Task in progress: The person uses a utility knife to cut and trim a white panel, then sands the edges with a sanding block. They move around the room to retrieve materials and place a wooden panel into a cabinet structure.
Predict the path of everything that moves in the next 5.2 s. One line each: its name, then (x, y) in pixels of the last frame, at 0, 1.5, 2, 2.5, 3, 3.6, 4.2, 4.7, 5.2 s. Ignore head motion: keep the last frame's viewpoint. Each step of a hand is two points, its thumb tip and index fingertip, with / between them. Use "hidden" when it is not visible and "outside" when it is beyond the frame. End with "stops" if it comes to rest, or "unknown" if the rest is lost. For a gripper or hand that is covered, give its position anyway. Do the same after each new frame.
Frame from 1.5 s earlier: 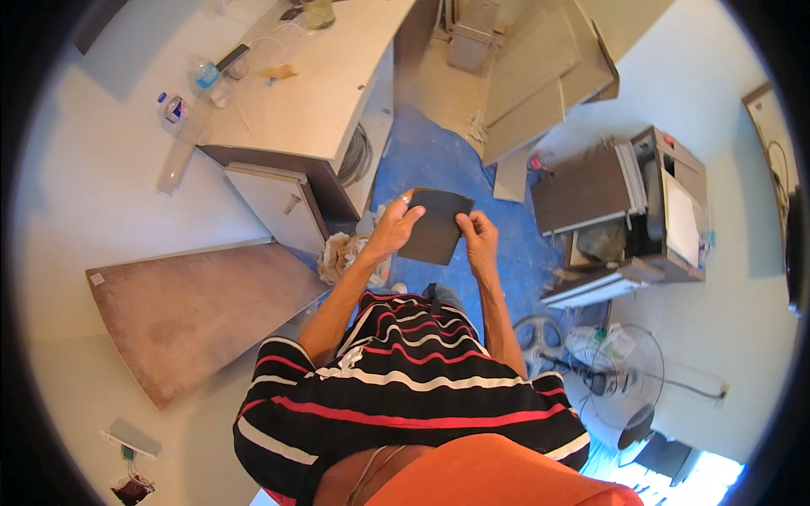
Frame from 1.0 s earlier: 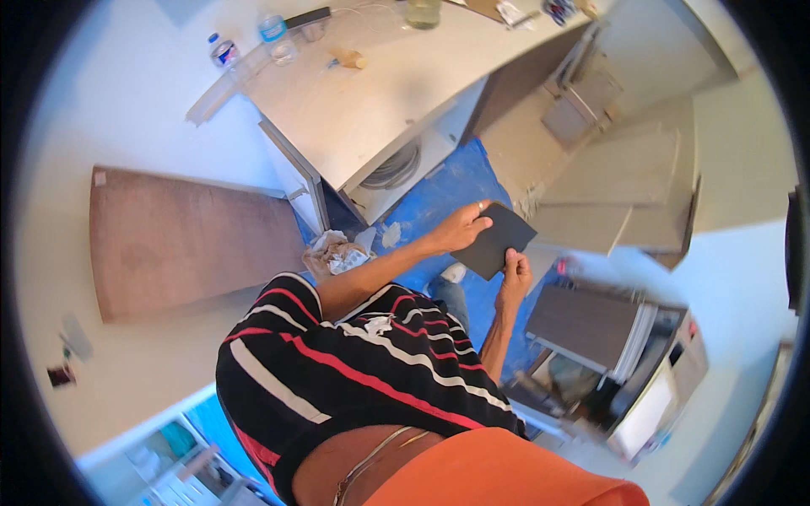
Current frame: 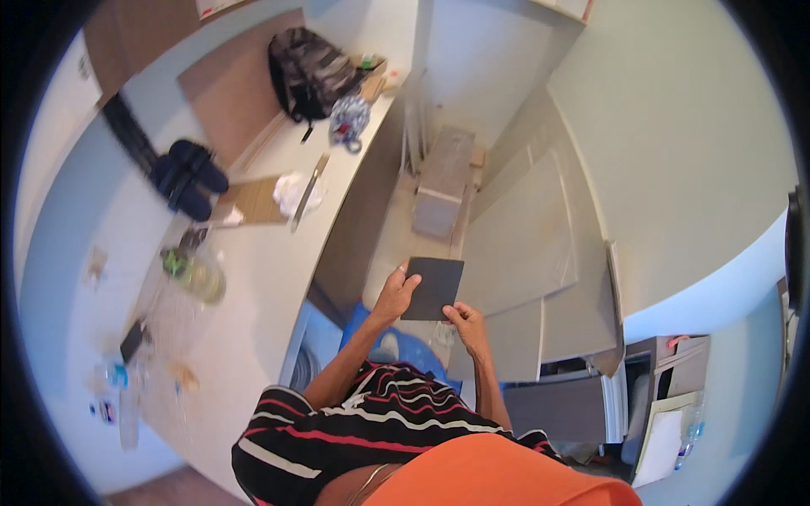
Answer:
black sandpaper sheet: (432, 288) (467, 109) (498, 86) (577, 38) (574, 26) (579, 34) (567, 22) stops
left hand: (418, 278)/(422, 262) (469, 101)/(466, 99) (496, 82)/(500, 77) outside outside stops
right hand: (446, 310)/(444, 315) (458, 121)/(473, 103) (490, 93)/(504, 80) (565, 41)/(577, 42) (558, 19)/(575, 28) (563, 28)/(578, 36) (555, 17)/(572, 26) (550, 16)/(566, 25) (554, 22)/(571, 30)

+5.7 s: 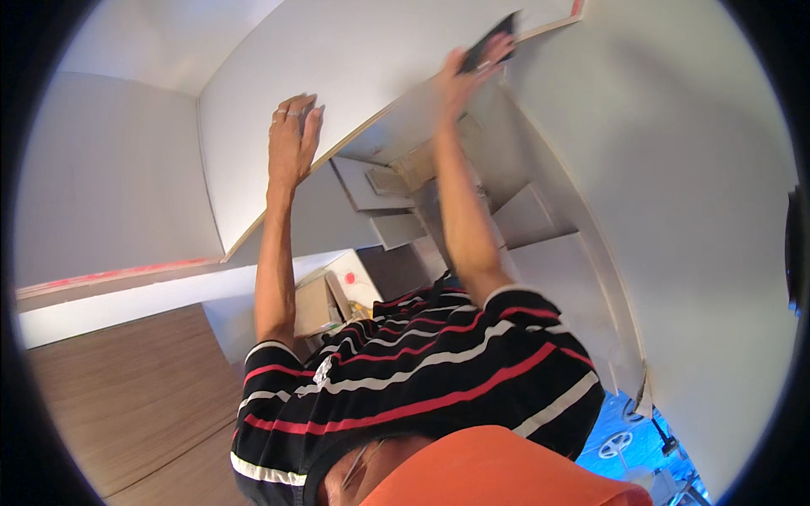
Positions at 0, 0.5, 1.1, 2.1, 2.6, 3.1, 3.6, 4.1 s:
black sandpaper sheet: (490, 44) (555, 63) (468, 51) (340, 135) (362, 107) (358, 209) (340, 216) (286, 271)
left hand: (314, 111)/(311, 100) (318, 108)/(313, 98) (312, 109)/(305, 102) (232, 182)/(227, 173) (230, 182)/(228, 173) (232, 177)/(229, 168) (232, 251)/(244, 192) (294, 260)/(259, 260)
right hand: (432, 58)/(485, 42) (556, 83)/(555, 63) (419, 76)/(461, 44) (328, 142)/(361, 104) (323, 136)/(362, 96) (364, 242)/(361, 215) (334, 197)/(332, 188) (251, 178)/(247, 181)

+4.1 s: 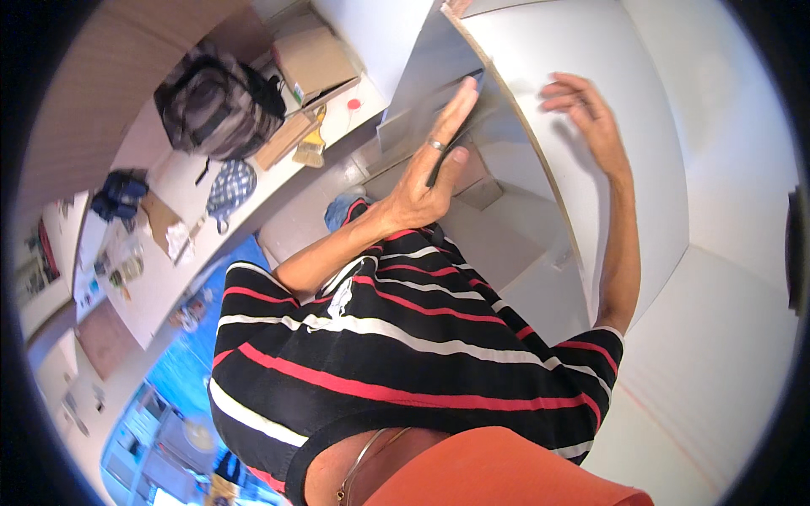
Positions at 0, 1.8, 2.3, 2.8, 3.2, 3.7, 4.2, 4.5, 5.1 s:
black sandpaper sheet: (452, 142) (528, 106) (543, 117) (487, 174) (488, 257) (585, 309) (517, 92) (590, 235) (527, 105)
left hand: (466, 158)/(472, 100) (561, 126)/(544, 71) (557, 171)/(563, 127) (483, 194)/(498, 150) (482, 243)/(494, 235) outside outside outside outside
right hand: (569, 105)/(558, 82) (630, 97)/(609, 83) (638, 96)/(611, 81) (559, 186)/(581, 141) (525, 276)/(553, 198) (567, 288)/(600, 309) (472, 79)/(526, 84) (566, 182)/(599, 212) (495, 110)/(545, 116)

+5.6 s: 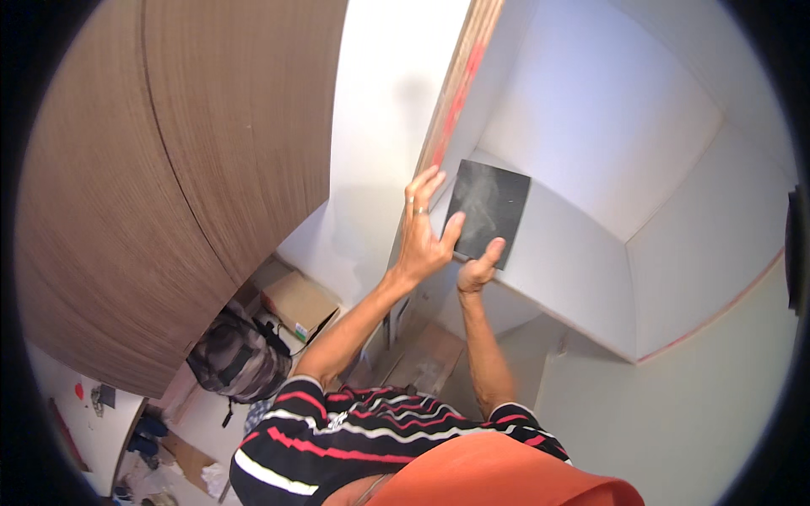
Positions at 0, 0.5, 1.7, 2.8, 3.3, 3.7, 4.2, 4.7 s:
black sandpaper sheet: (485, 211) (479, 127) (497, 121) outside (518, 54) (447, 197) (476, 210) (454, 238)
left hand: (465, 216)/(448, 173) (515, 148)/(501, 96) (521, 159)/(524, 103) (544, 14)/outside (522, 91)/(534, 47) (451, 236)/(460, 196) (492, 205)/(461, 187) (353, 317)/(365, 299)
right hand: (500, 241)/(491, 221) (472, 160)/(485, 139) (539, 135)/(518, 124) (553, 218)/(528, 197) (546, 238)/(521, 215) (551, 239)/(527, 205) (582, 247)/(562, 210) (372, 312)/(351, 312)

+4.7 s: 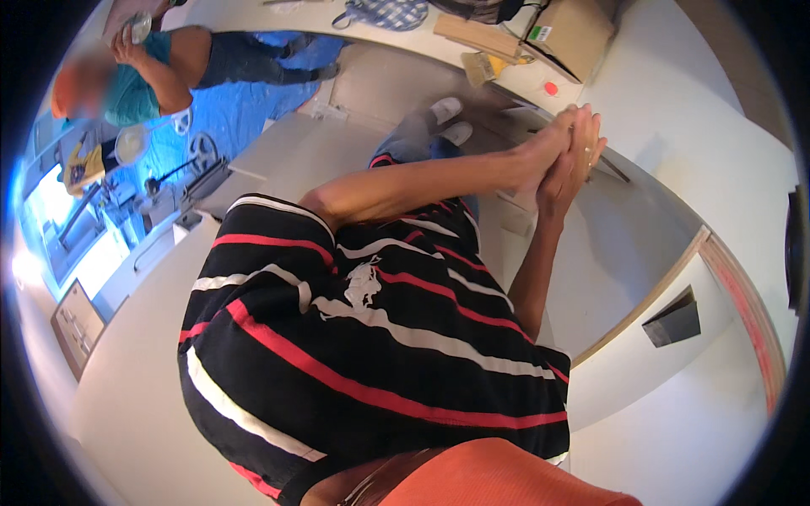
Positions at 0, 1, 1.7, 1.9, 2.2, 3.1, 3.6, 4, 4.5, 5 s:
left hand: (582, 118)/(603, 135) (426, 144)/(442, 130) (331, 145)/(331, 142) (325, 148)/(328, 148) (308, 148)/(311, 147) (225, 138)/(228, 137) (199, 141)/(201, 141) (180, 126)/(183, 124) (147, 104)/(149, 103) (128, 96)/(130, 94)
right hand: (597, 160)/(593, 120) (526, 86)/(526, 75) (303, 105)/(296, 98) (301, 114)/(298, 108) (293, 102)/(291, 98) (263, 79)/(267, 74) (227, 81)/(231, 75) (208, 78)/(213, 71) (169, 65)/(169, 61) (142, 78)/(144, 76)

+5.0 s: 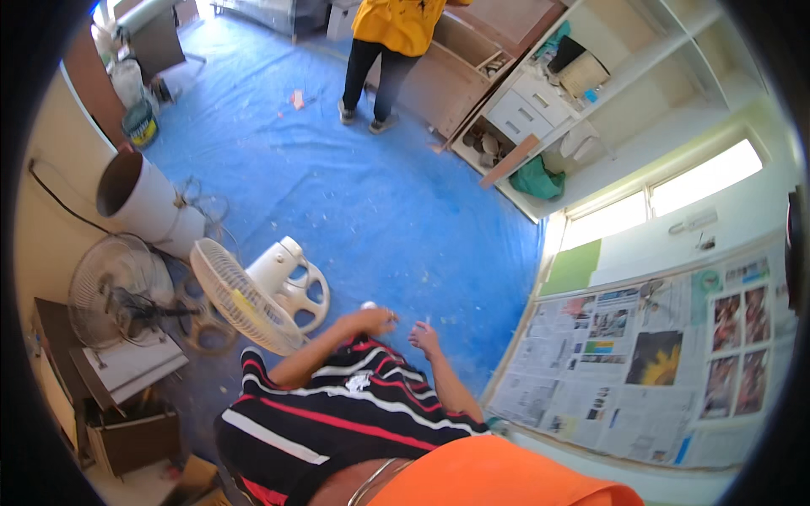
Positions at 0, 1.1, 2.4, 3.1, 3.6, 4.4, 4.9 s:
left hand: (394, 329)/(397, 321) (339, 135)/(333, 137) (178, 92)/(174, 100) (101, 113)/(99, 120) (68, 152)/(68, 158) unknown
right hand: (412, 333)/(416, 324) (392, 123)/(390, 125) (203, 75)/(204, 79) (158, 117)/(160, 120) (100, 149)/(101, 152) (39, 231)/(41, 236) (36, 253)/(36, 257)

